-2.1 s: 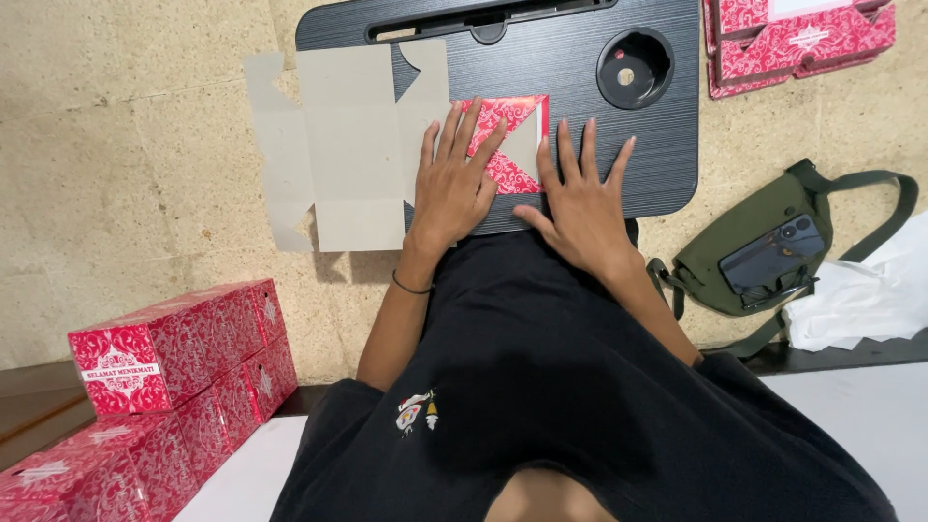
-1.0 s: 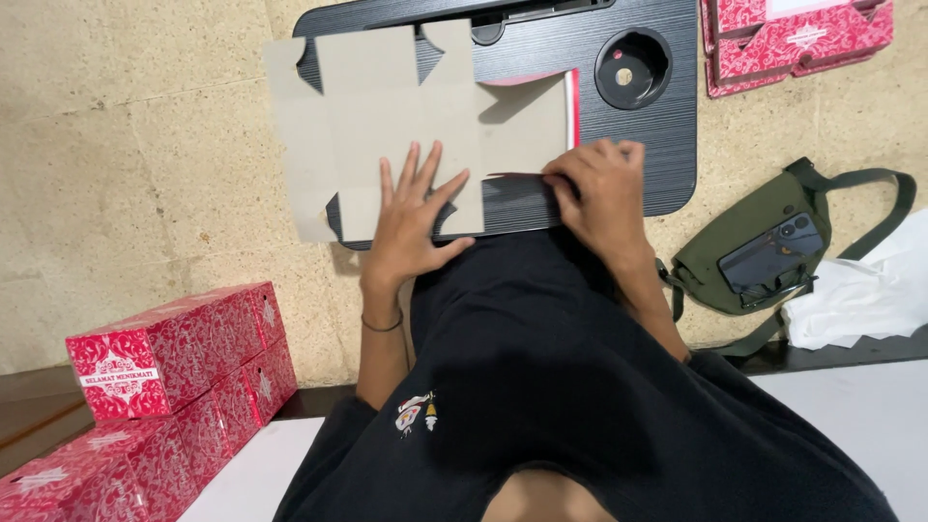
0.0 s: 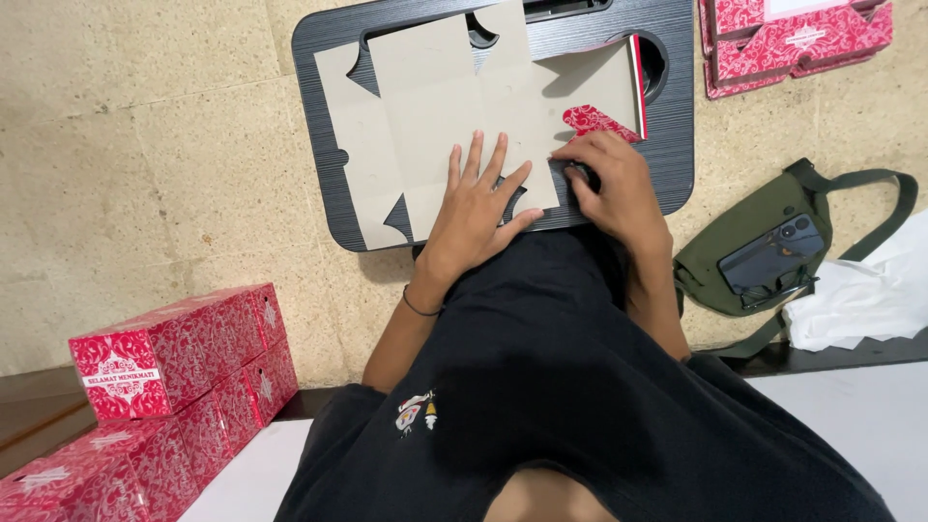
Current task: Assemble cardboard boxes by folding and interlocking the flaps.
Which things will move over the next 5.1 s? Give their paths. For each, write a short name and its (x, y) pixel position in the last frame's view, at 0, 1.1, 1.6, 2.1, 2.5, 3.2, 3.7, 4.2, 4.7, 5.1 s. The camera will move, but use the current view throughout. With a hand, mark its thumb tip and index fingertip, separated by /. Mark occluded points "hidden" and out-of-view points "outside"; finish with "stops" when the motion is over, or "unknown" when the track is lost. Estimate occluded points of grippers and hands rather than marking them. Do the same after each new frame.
pink patterned cardboard box blank: (483, 116) (481, 114) (482, 111) (483, 109) (487, 112) (493, 107) (493, 106) (490, 107) (490, 112) (502, 116)
left hand: (545, 214)/(532, 166) (505, 156)/(513, 123) (512, 152)/(514, 130) (486, 157)/(515, 128) (504, 70)/(492, 24) (523, 105)/(525, 96) (518, 114)/(525, 93) (523, 105)/(527, 61) (503, 204)/(480, 117) (478, 248)/(453, 161)
right hand: (567, 172)/(554, 160) (539, 151)/(534, 135) (516, 150)/(535, 130) (537, 142)/(534, 132) (523, 148)/(534, 137) (527, 149)/(538, 136) (529, 151)/(533, 113) (533, 146)/(530, 113) (533, 150)/(531, 123) (556, 157)/(571, 143)

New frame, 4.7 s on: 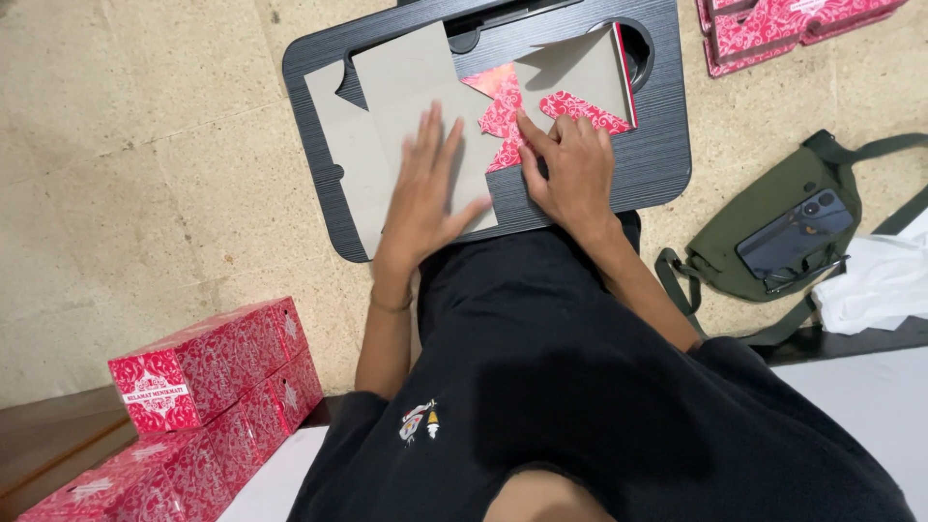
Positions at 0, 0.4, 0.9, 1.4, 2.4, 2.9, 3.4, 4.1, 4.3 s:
pink patterned cardboard box blank: (474, 113) (485, 116) (521, 96) (522, 90) (525, 90) (524, 90) (523, 91) (527, 79) (526, 80)
left hand: (495, 203)/(463, 120) (474, 249)/(443, 165) (513, 219)/(483, 147) (499, 204)/(483, 171) (491, 190)/(476, 164) (491, 189)/(475, 165) (462, 153)/(444, 124) (494, 140)/(436, 100) (509, 136)/(439, 99)
right hand: (521, 147)/(517, 120) (544, 151)/(556, 137) (569, 133)/(569, 129) (542, 129)/(520, 108) (545, 134)/(521, 119) (545, 132)/(519, 126) (542, 151)/(542, 141) (528, 126)/(547, 132) (523, 127)/(545, 133)

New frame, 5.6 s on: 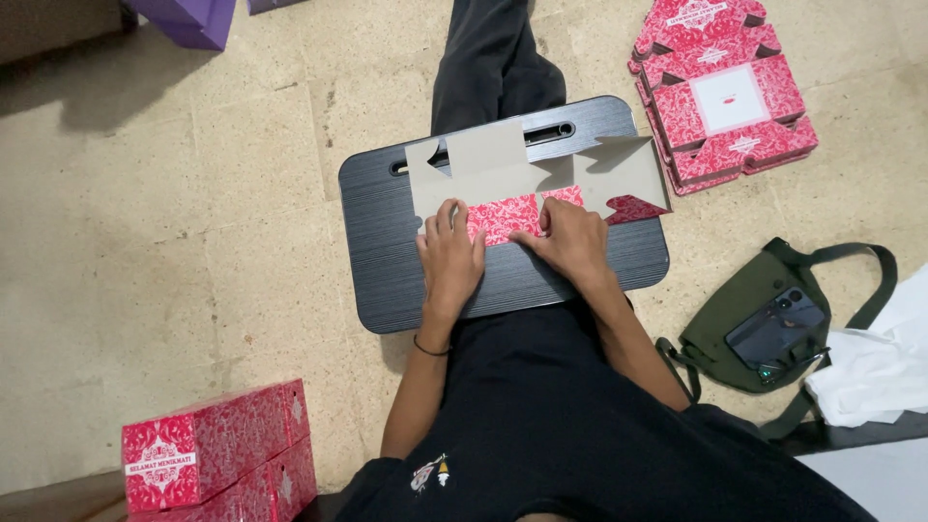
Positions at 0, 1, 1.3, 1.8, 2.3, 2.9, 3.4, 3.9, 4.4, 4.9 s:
left hand: (484, 230)/(466, 205) (479, 237)/(463, 208) (467, 244)/(472, 212) (480, 228)/(482, 216) (485, 226)/(461, 136) (490, 228)/(467, 143) (485, 228)/(494, 205) (516, 219)/(531, 192) (500, 223)/(506, 185) (438, 193)/(424, 165)
right hand: (514, 238)/(546, 231) (524, 240)/(545, 233) (534, 236)/(545, 224) (514, 230)/(520, 226) (519, 231)/(520, 224) (519, 231)/(518, 224) (519, 230)/(521, 201) (520, 229)/(521, 220) stops

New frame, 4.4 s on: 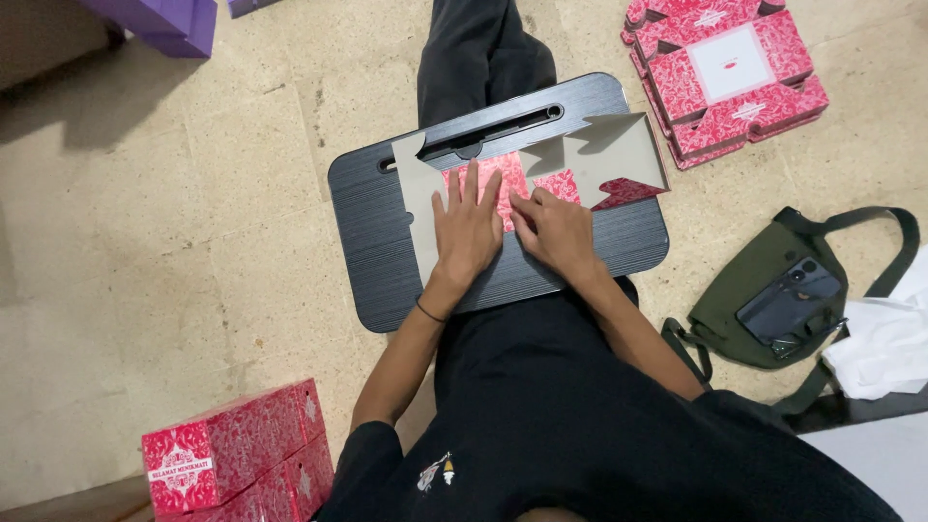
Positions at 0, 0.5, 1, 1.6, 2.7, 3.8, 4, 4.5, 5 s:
left hand: (494, 213)/(497, 174) (429, 187)/(412, 159) (421, 184)/(384, 147) (391, 202)/(411, 203) (451, 283)/(423, 225) (433, 233)/(409, 216) (434, 233)/(416, 219) (453, 242)/(411, 211) (430, 244)/(412, 212)

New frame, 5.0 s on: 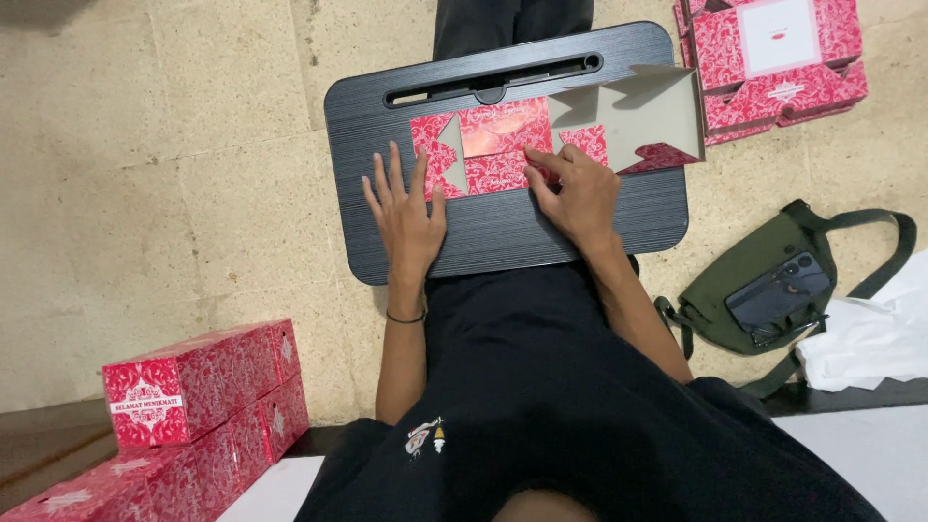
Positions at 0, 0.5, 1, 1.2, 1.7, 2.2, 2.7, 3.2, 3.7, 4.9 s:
left hand: (440, 188)/(424, 150) (438, 186)/(421, 148) (438, 186)/(423, 148) (438, 186)/(422, 148) (439, 186)/(422, 149) (438, 186)/(423, 148) (424, 187)/(422, 148) (425, 187)/(421, 150) (424, 187)/(421, 149) (463, 205)/(445, 202)
right hand: (527, 170)/(528, 156) (526, 171)/(526, 155) (527, 169)/(527, 155) (526, 169)/(528, 155) (527, 170)/(527, 155) (527, 170)/(527, 154) (524, 171)/(527, 156) (525, 172)/(525, 154) (525, 172)/(528, 154) (548, 160)/(562, 123)

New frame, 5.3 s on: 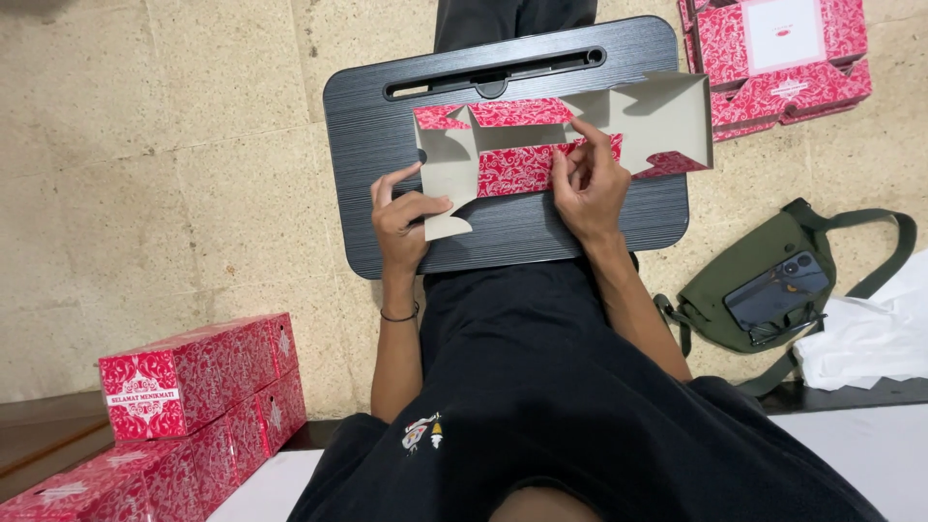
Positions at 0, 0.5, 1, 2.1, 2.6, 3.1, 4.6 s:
pink patterned cardboard box blank: (563, 139) (508, 114) (488, 102) (516, 161) (495, 177) (433, 159) (437, 139)
left hand: (459, 207)/(449, 207) (434, 209)/(424, 211) (475, 226)/(485, 230) (468, 219)/(450, 182) (476, 234)/(459, 213) (431, 202)/(431, 210) (443, 174)/(447, 185)
right hand: (558, 154)/(572, 121) (561, 153)/(578, 120) (514, 199)/(501, 162) (569, 209)/(562, 216) (559, 208)/(561, 218) (603, 136)/(608, 126) (562, 146)/(535, 163)

